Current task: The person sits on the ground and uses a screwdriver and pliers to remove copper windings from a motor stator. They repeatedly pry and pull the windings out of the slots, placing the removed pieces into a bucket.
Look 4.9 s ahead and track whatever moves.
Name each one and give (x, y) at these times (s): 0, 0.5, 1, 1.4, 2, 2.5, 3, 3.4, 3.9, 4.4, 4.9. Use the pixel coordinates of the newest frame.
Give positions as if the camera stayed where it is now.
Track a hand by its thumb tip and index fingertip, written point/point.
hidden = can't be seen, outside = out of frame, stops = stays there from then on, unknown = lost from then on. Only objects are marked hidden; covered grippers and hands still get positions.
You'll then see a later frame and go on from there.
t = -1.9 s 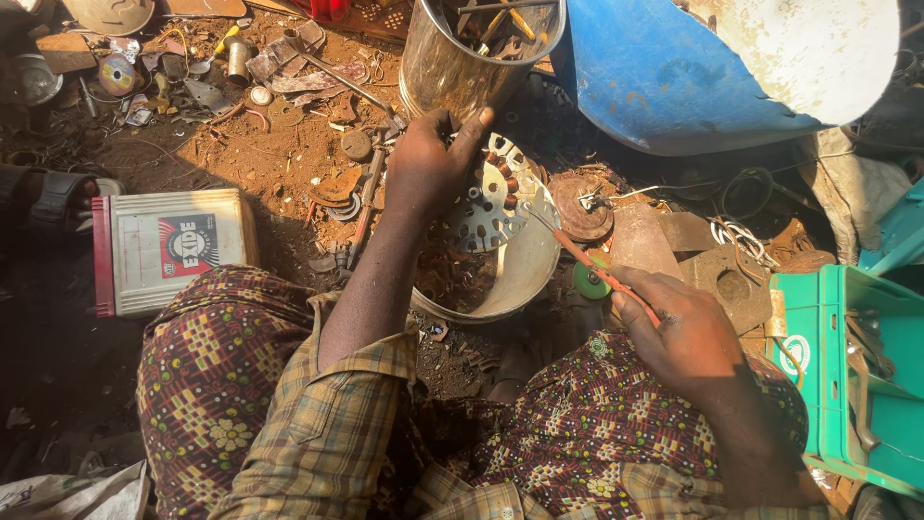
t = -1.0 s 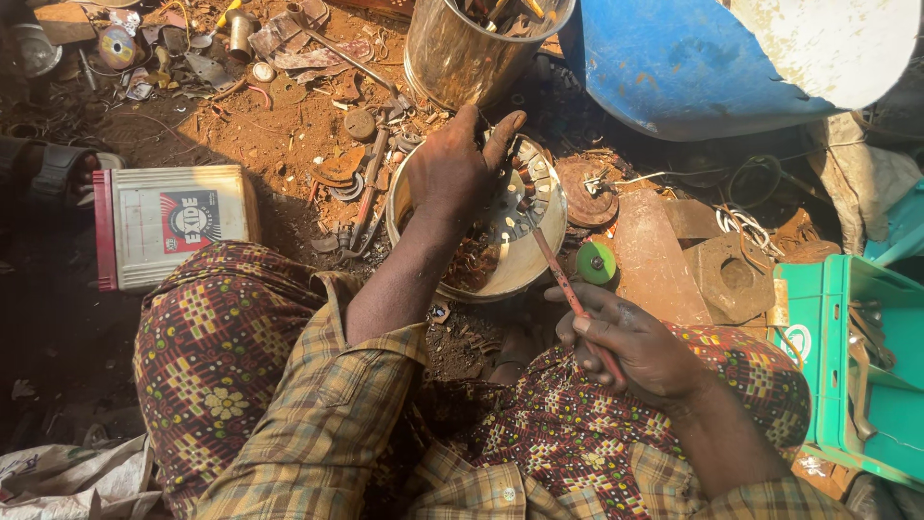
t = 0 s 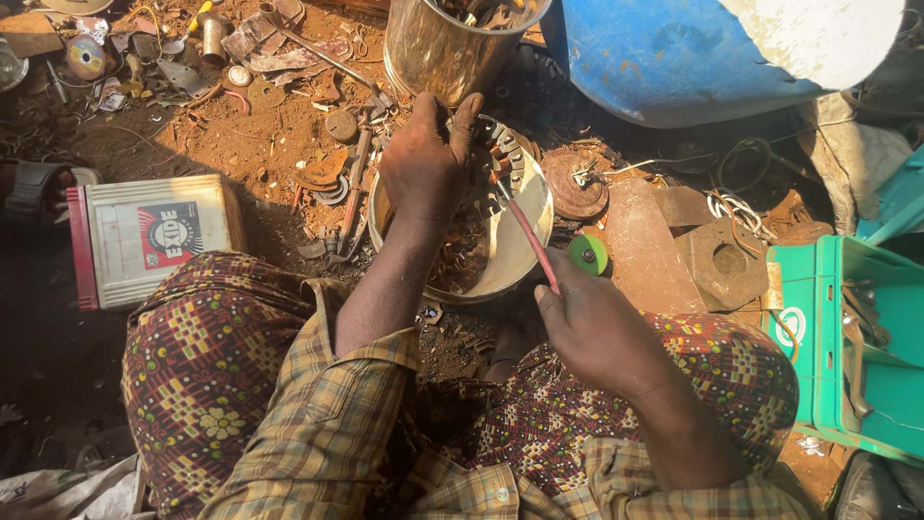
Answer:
round metal motor stator with copper windings: (474, 168) (481, 165) (475, 171) (471, 184) (476, 200) (468, 173) (468, 173) (489, 184) (479, 165) (492, 165) (499, 167)
red-handled screwdriver: (537, 248) (551, 219) (563, 254) (623, 233) (597, 242) (540, 248) (544, 249) (575, 237) (544, 244) (626, 207) (554, 151)
left hand: (477, 103)/(439, 122) (480, 103)/(450, 127) (467, 100)/(441, 124) (477, 97)/(452, 125) (502, 116)/(469, 108) (473, 101)/(444, 119) (473, 105)/(445, 118) (485, 100)/(469, 118) (470, 102)/(448, 118) (463, 94)/(450, 122) (499, 108)/(468, 132)
right hand: (542, 288)/(543, 248) (576, 258)/(549, 252) (585, 300)/(583, 273) (649, 270)/(646, 243) (629, 270)/(616, 244) (552, 297)/(545, 287) (561, 294)/(566, 259) (595, 275)/(590, 255) (563, 284)/(569, 270) (569, 234)/(572, 244) (521, 190)/(533, 200)

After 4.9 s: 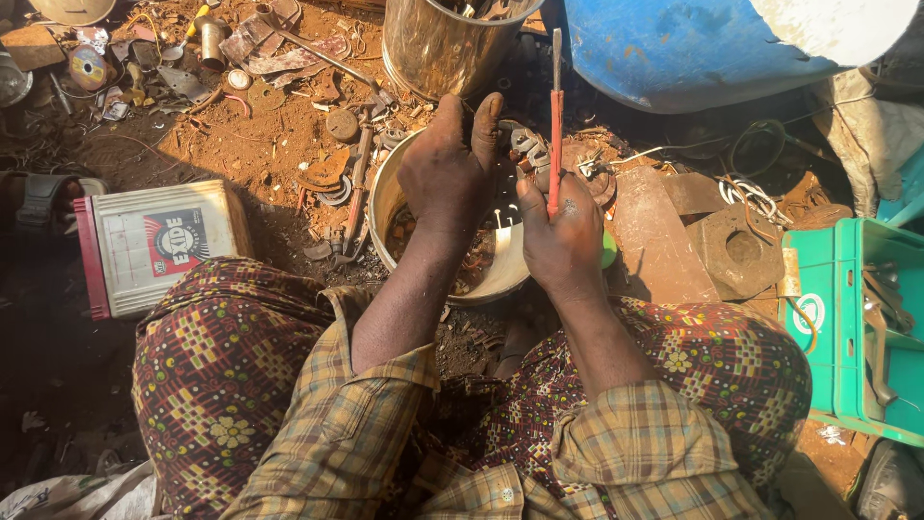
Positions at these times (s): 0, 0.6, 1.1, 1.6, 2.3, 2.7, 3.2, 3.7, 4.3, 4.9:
round metal motor stator with copper windings: (500, 163) (498, 171) (496, 160) (493, 181) (480, 198) (490, 206) (493, 217) (488, 199) (497, 192) (500, 193)
red-handled screwdriver: (556, 144) (577, 151) (572, 92) (531, 107) (480, 159) (481, 171) (487, 160) (463, 154) (492, 135) (491, 133)
left hand: (497, 102)/(466, 128) (497, 97)/(466, 115) (517, 114)/(471, 119) (498, 193)/(499, 153) (488, 194)/(470, 173) (492, 196)/(476, 190) (487, 186)/(481, 178) (480, 169)/(473, 165) (496, 156)/(484, 146) (496, 161)/(488, 150)
right hand: (523, 185)/(535, 195) (530, 183)/(526, 187) (540, 146)/(545, 162) (522, 175)/(533, 173) (493, 194)/(492, 179) (504, 196)/(509, 192) (509, 197)/(500, 182) (496, 192)/(507, 178) (511, 174)/(518, 170) (510, 168)/(523, 175)

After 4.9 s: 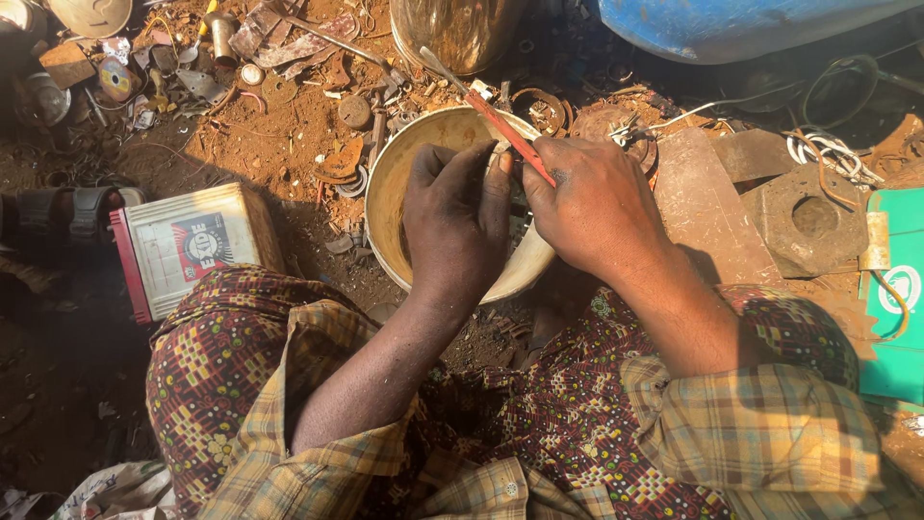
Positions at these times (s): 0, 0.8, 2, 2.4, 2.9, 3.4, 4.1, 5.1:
round metal motor stator with copper windings: (515, 198) (514, 202) (515, 226) (512, 221) (507, 228) (502, 227) (508, 185) (488, 181)
red-handled screwdriver: (501, 126) (529, 119) (544, 125) (529, 143) (516, 145) (480, 165) (565, 106) (588, 135)
left hand: (506, 164)/(496, 149) (508, 165)/(496, 150) (516, 158)/(505, 157) (519, 163)/(494, 152) (517, 166)/(483, 155) (502, 156)/(469, 148) (496, 143)/(480, 154) (408, 81)/(463, 118)
right hand: (526, 167)/(544, 171) (539, 177)/(549, 168) (549, 191)/(541, 197) (535, 194)/(559, 201) (524, 187)/(550, 201) (508, 193)/(531, 202) (535, 128)/(541, 173) (554, 144)/(549, 161)

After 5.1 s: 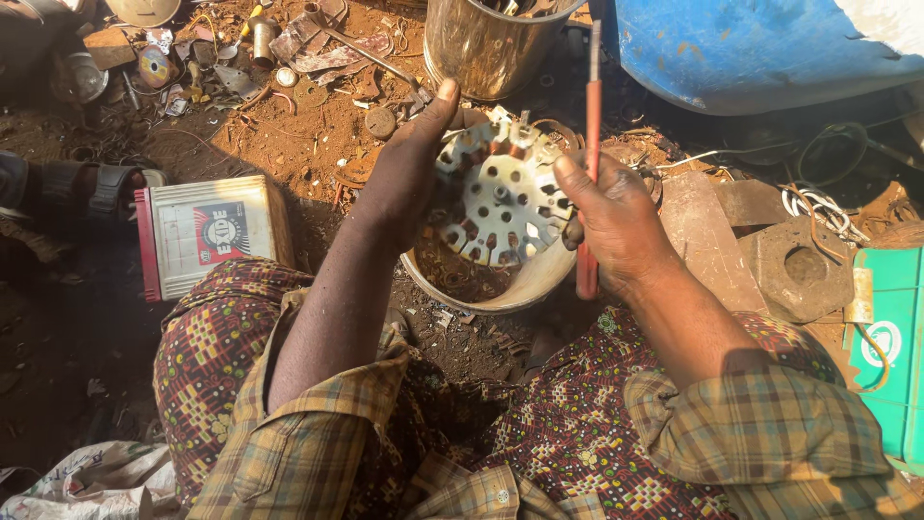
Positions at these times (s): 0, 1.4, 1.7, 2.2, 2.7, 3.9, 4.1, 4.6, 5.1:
round metal motor stator with copper windings: (501, 191) (444, 106) (444, 111) (448, 112) (468, 117) (461, 148) (460, 157) (463, 162) (459, 153)
red-handled screwdriver: (592, 159) (558, 206) (571, 219) (577, 213) (569, 212) (540, 228) (542, 230) (536, 256) (498, 279)
left hand: (443, 94)/(483, 135) (418, 101)/(426, 98) (428, 100)/(427, 99) (418, 100)/(427, 107) (454, 104)/(453, 102) (444, 74)/(427, 122) (464, 94)/(421, 123) (470, 106)/(439, 98) (477, 111)/(428, 126)
right hand: (563, 163)/(556, 179) (586, 257)/(582, 222) (589, 258)/(592, 225) (602, 264)/(606, 224) (590, 261)/(595, 223) (569, 272)/(572, 241) (572, 269)/(577, 243) (560, 280)/(544, 303) (499, 298)/(490, 319)

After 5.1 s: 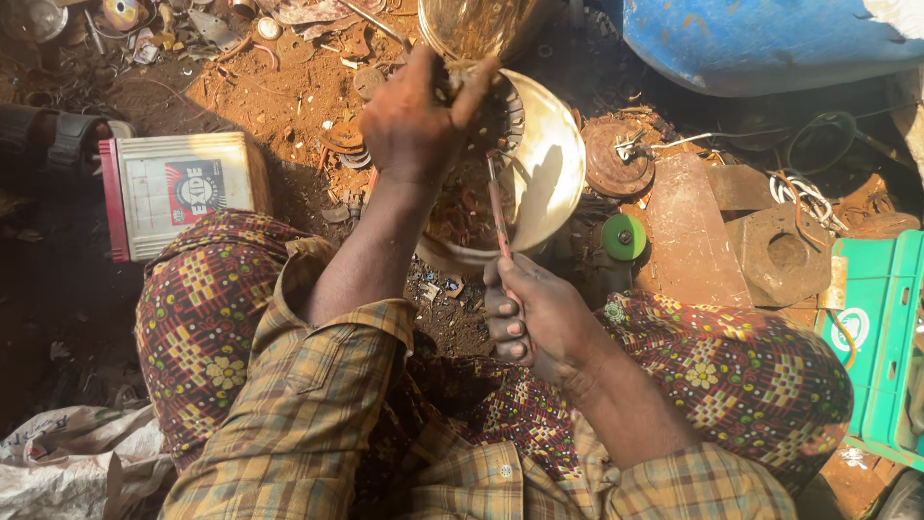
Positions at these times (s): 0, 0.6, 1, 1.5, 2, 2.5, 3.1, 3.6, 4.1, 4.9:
round metal motor stator with copper windings: (469, 116) (474, 111) (470, 101) (484, 112) (493, 105) (495, 100) (516, 88) (513, 92) (502, 96) (451, 56)
red-handled screwdriver: (504, 243) (553, 207) (547, 188) (581, 190) (565, 66) (556, 73) (628, 94) (586, 70) (597, 66) (548, 97)
left hand: (491, 71)/(439, 85) (459, 23)/(454, 63) (434, 22)/(450, 62) (500, 67)/(462, 87) (466, 45)/(455, 89) (498, 39)/(468, 72) (510, 35)/(477, 67) (529, 35)/(471, 56) (482, 24)/(455, 57) outside/(390, 3)
right hand: (504, 262)/(494, 283) (570, 234)/(573, 239) (557, 213)/(561, 225) (618, 217)/(627, 218) (528, 148)/(551, 155) (535, 146)/(562, 156) (547, 136)/(547, 143) (552, 125)/(546, 149) (554, 122)/(548, 151) (546, 146)/(561, 145)

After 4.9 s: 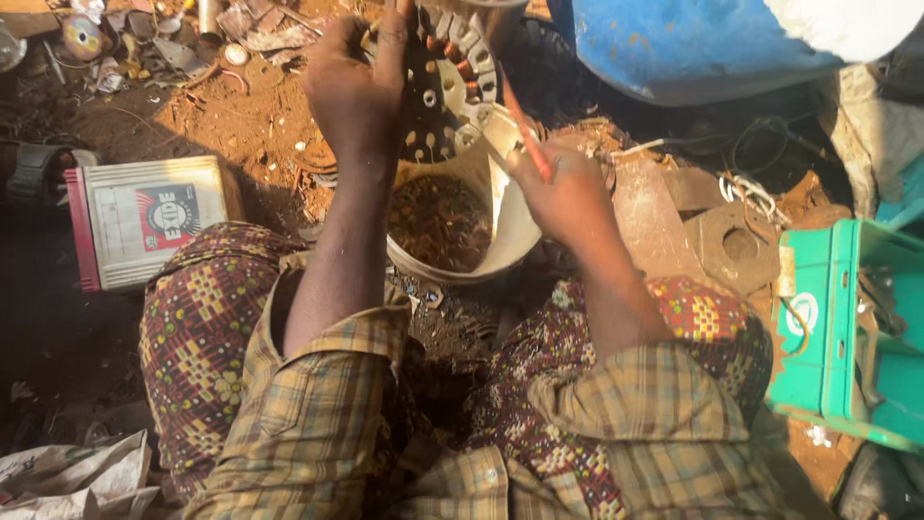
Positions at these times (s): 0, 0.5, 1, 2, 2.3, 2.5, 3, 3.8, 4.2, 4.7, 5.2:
round metal motor stator with copper windings: (433, 87) (441, 140) (454, 153) (457, 139) (446, 122) (433, 129) (473, 135) (479, 131) (477, 130) (463, 136) (463, 132)
red-handled screwdriver: (521, 123) (582, 212) (581, 217) (550, 209) (497, 228) (511, 212) (547, 105) (566, 103) (562, 101) (519, 110) (521, 117)
left hand: (397, 20)/(373, 39) (437, 60)/(424, 88) (464, 76)/(452, 105) (449, 70)/(422, 105) (461, 81)/(417, 105) (416, 61)/(386, 90) (443, 76)/(424, 126) (482, 81)/(441, 98) (481, 82)/(436, 102) (469, 71)/(427, 82) (473, 69)/(429, 90)
right hand: (522, 167)/(535, 166) (611, 250)/(603, 224) (618, 247)/(610, 235) (581, 240)/(579, 233) (495, 249)/(489, 247) (527, 259)/(517, 258) (511, 161)/(527, 177) (504, 149)/(510, 168) (512, 139)/(506, 165) (499, 158)/(507, 173) (500, 150)/(510, 170)

